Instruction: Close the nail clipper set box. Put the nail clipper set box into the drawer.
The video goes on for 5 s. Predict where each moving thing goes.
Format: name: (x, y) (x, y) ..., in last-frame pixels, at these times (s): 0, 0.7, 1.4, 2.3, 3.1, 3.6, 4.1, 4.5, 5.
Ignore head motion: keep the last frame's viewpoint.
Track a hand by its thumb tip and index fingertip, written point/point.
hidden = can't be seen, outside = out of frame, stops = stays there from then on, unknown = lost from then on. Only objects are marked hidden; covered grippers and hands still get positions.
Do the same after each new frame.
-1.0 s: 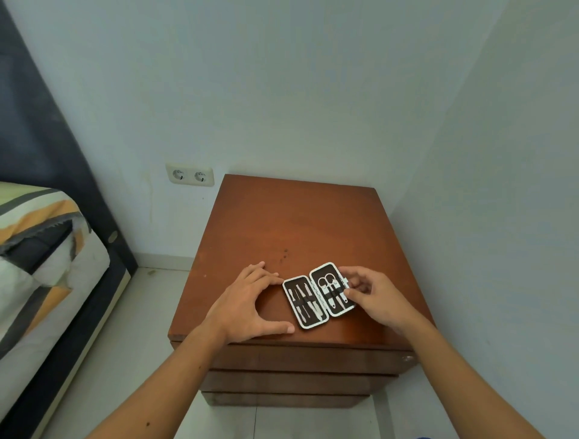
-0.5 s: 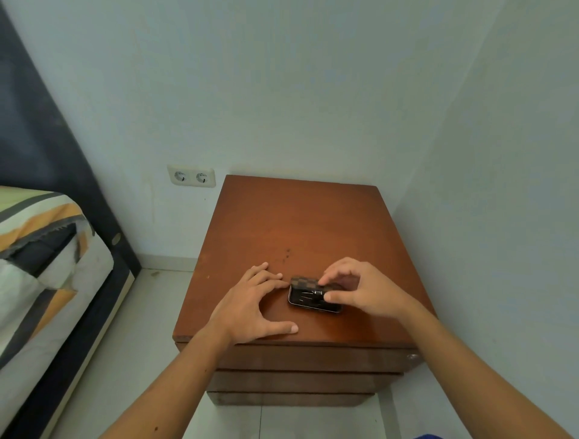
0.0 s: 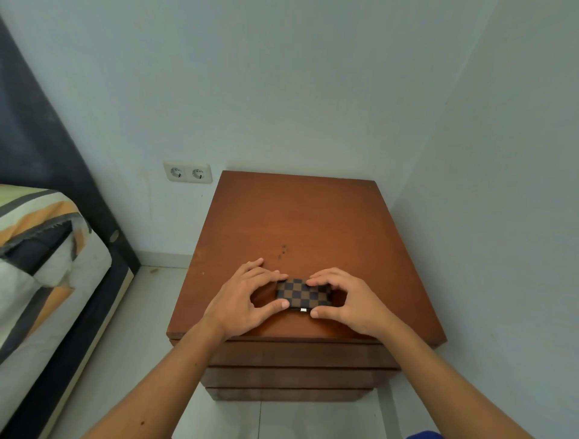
checkered nail clipper set box: (304, 294) (304, 294) (303, 294) (303, 294) (303, 294) (300, 295) (295, 393) (291, 387) (289, 407)
wooden nightstand drawer: (297, 353) (297, 353) (297, 353) (310, 427) (305, 428) (305, 428) (305, 428) (305, 428) outside
left hand: (288, 300)/(283, 273) (288, 302)/(283, 273) (207, 348)/(168, 311) outside/(155, 421) (226, 333)/(214, 298) (260, 287)/(240, 254) stops
right hand: (312, 313)/(307, 284) (308, 311)/(309, 278) (400, 358)/(437, 333) outside/(458, 431) (337, 368)/(356, 310) (304, 315)/(310, 274) (298, 420)/(292, 367) (297, 416)/(293, 365) outside/(302, 352)

